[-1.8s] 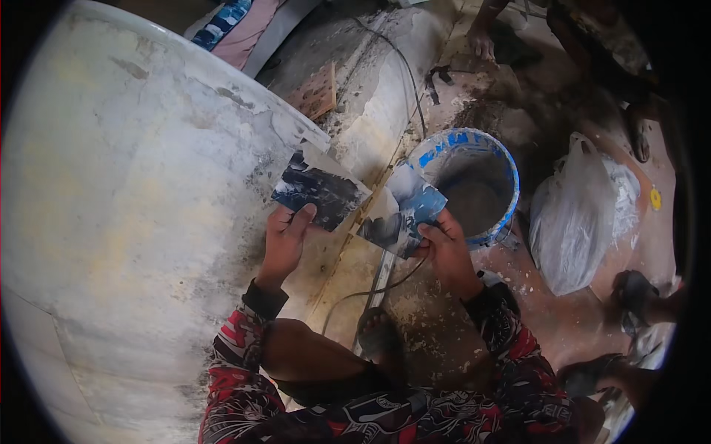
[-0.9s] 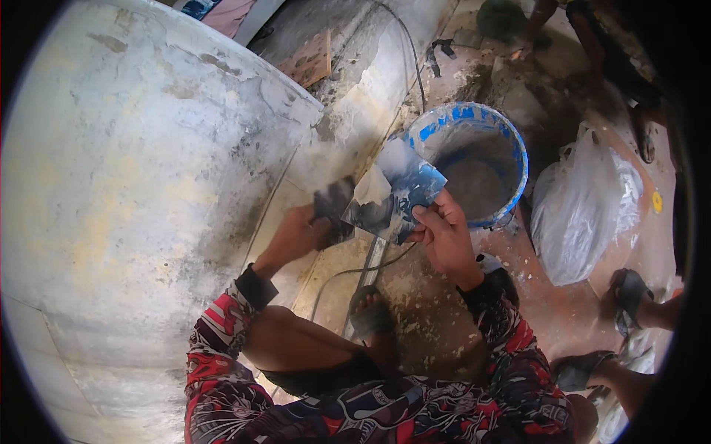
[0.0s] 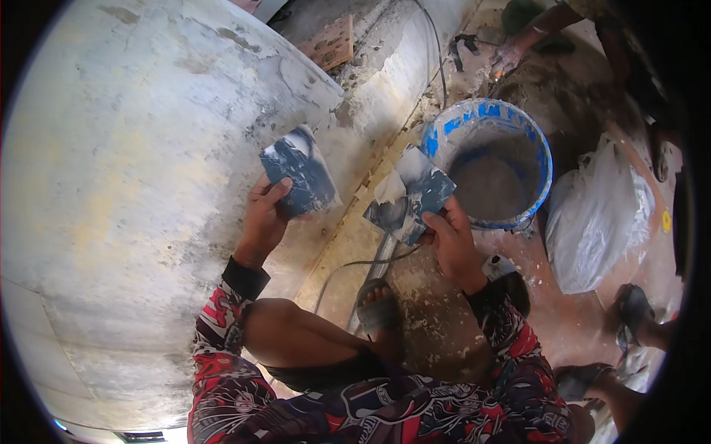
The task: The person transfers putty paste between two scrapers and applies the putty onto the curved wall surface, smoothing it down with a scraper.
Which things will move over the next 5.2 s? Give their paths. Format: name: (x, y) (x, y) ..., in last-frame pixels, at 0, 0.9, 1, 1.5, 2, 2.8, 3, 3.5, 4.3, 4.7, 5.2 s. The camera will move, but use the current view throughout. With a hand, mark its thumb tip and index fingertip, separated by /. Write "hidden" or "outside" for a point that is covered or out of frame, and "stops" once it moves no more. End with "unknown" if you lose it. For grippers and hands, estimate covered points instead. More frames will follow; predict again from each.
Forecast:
dark metal putty scraper: (299, 172) (311, 191) (310, 189) (328, 192) (356, 193) (307, 95) (296, 98) (312, 107) (245, 78) (316, 161) (337, 206)
dark metal putty scraper: (409, 195) (409, 191) (408, 194) (410, 187) (415, 179) (407, 186) (409, 185) (404, 190) (398, 194) (390, 201) (397, 191)
left hand: (287, 181)/(294, 168) (302, 195)/(308, 186) (302, 193)/(307, 185) (313, 204)/(311, 198) (333, 214)/(332, 208) (303, 105)/(294, 106) (290, 100)/(278, 102) (307, 112)/(297, 113) (240, 76)/(226, 84) (307, 174)/(304, 171) (313, 219)/(324, 205)
right hand: (427, 212)/(424, 189) (423, 209)/(421, 183) (423, 209)/(421, 183) (423, 208)/(424, 183) (423, 206)/(430, 177) (420, 209)/(422, 183) (422, 209)/(424, 183) (416, 214)/(418, 186) (412, 218)/(412, 199) (406, 216)/(404, 192) (416, 212)/(413, 186)

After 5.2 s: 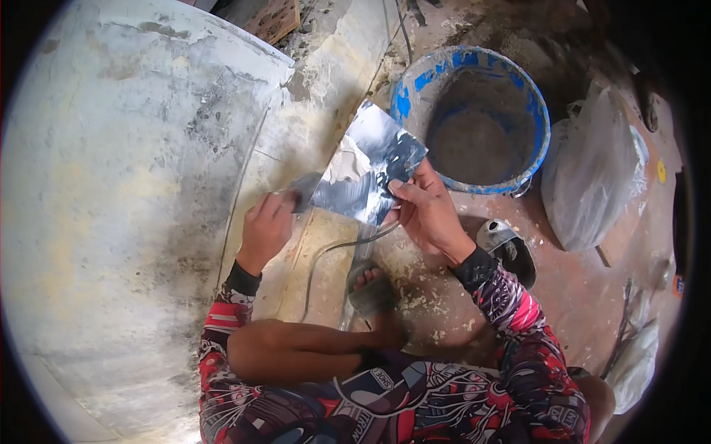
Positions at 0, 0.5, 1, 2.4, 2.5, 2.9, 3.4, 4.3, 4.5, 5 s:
dark metal putty scraper: (304, 191) (324, 180) (265, 97) (282, 69) (267, 66) (237, 64) (189, 61) (249, 58) (214, 50) (142, 56)
dark metal putty scraper: (369, 164) (369, 163) (364, 176) (368, 182) (366, 184) (366, 184) (366, 183) (375, 182) stops
left hand: (280, 210)/(290, 193) (292, 200)/(298, 192) (251, 129)/(251, 121) (272, 84)/(267, 86) (260, 80)/(255, 82) (228, 73)/(221, 78) (178, 65)/(168, 75) (240, 71)/(235, 75) (203, 54)/(196, 61) (138, 61)/(135, 76)
right hand: (395, 186)/(387, 156) (391, 181)/(384, 159) (387, 188)/(378, 167) (387, 199)/(379, 181) (386, 199)/(379, 182) (387, 198)/(380, 180) (386, 201)/(377, 177) (394, 196)/(387, 176) stops

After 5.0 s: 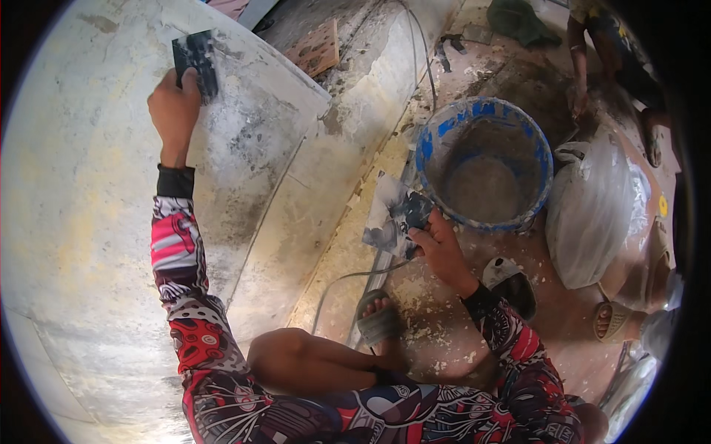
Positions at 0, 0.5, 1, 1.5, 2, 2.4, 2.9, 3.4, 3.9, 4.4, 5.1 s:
dark metal putty scraper: (196, 64) (308, 115) (243, 88) (317, 194) (362, 216) (335, 199) (358, 230) (355, 243) (319, 204) (363, 230) (309, 219)
dark metal putty scraper: (397, 216) (398, 217) (394, 217) (389, 215) (401, 218) (394, 230) (399, 221) (400, 216) (404, 241) (396, 227) (394, 227)
left hand: (192, 69)/(186, 82) (298, 129)/(294, 131) (234, 92)/(225, 102) (290, 178)/(312, 178) (354, 198)/(373, 204) (316, 194)/(329, 197) (347, 254)/(342, 256) (345, 258)/(351, 253) (309, 223)/(317, 218) (344, 258)/(353, 235) (302, 225)/(304, 208)
right hand: (413, 231)/(407, 209) (413, 231)/(409, 214) (412, 231)/(408, 212) (411, 225)/(407, 202) (409, 236)/(407, 212) (412, 246)/(410, 223) (419, 232)/(419, 212) (411, 234)/(410, 218) (417, 255)/(414, 238) (411, 239)/(408, 224) (412, 237)/(409, 217)

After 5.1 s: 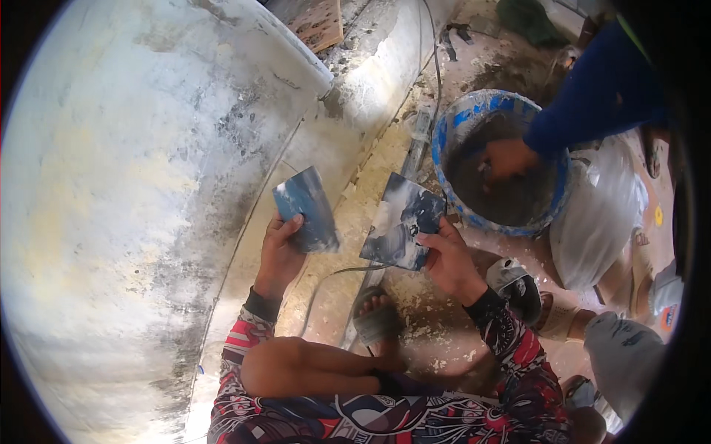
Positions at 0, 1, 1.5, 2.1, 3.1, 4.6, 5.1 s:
dark metal putty scraper: (307, 210) (358, 220) (291, 99) (290, 96) (234, 61) (173, 31) (367, 235)
left hand: (298, 217)/(300, 198) (328, 235)/(336, 225) (286, 110)/(277, 114) (283, 104)/(271, 111) (227, 60)/(212, 72) (172, 38)/(163, 55) (356, 219)/(370, 223)
right hand: (422, 234)/(418, 212) (415, 239)/(410, 214) (418, 245)/(413, 220) (424, 247)/(420, 223) (426, 246)/(423, 229) (425, 246)/(419, 224) (414, 244)/(408, 222)

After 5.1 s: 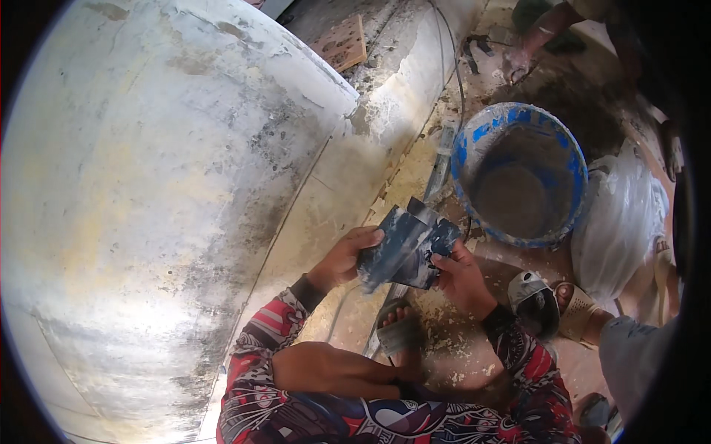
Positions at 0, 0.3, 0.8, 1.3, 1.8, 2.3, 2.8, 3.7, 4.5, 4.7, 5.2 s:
dark metal putty scraper: (391, 248) (386, 248) (389, 244) (350, 205) (326, 191) (375, 230) (385, 229) (336, 98) (342, 101) (326, 90) (273, 75)
dark metal putty scraper: (430, 242) (422, 247) (425, 244) (438, 230) (436, 227) (444, 215) (438, 225) (437, 239) (441, 240) stops
left hand: (380, 232)/(394, 236) (381, 236)/(396, 242) (381, 229)/(396, 235) (344, 211)/(349, 206) (326, 208)/(331, 196) (351, 242)/(357, 233) (353, 241)/(364, 228) (331, 104)/(319, 110) (333, 108)/(322, 113) (319, 96)/(309, 101) (267, 68)/(254, 77)
right hand: (436, 256)/(431, 236) (438, 258)/(437, 235) (435, 259)/(434, 236) (454, 245)/(452, 226) (452, 242)/(450, 218) (455, 237)/(452, 216) (452, 245)/(447, 219) (450, 257)/(443, 232) (453, 255)/(447, 233) stops

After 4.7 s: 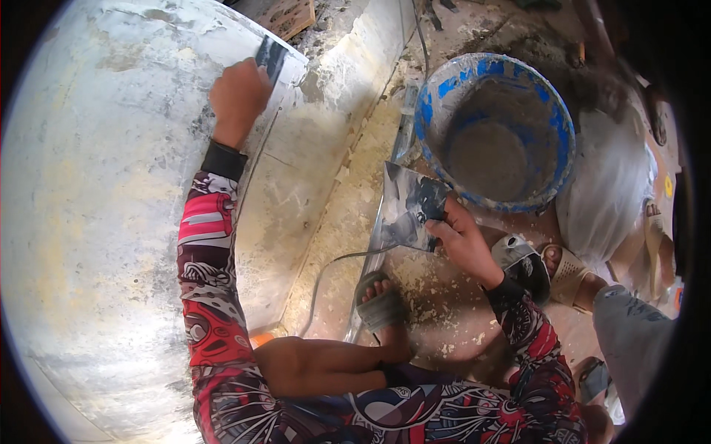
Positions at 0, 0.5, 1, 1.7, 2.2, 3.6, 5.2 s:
dark metal putty scraper: (270, 61) (209, 55) (281, 94) (205, 45) (175, 47) (242, 135) (342, 210)
dark metal putty scraper: (414, 206) (414, 208) (413, 209) (414, 210) (413, 211) (412, 208) (411, 185)
left hand: (262, 69)/(252, 75) (201, 49)/(190, 61) (274, 104)/(265, 110) (195, 44)/(182, 55) (169, 51)/(164, 67) (212, 133)/(228, 131) (315, 228)/(324, 210)
right hand: (430, 222)/(421, 203) (431, 224)/(422, 201) (430, 227)/(421, 201) (430, 226)/(422, 207) (429, 228)/(420, 202) (429, 220)/(421, 201) (432, 198)/(426, 172)

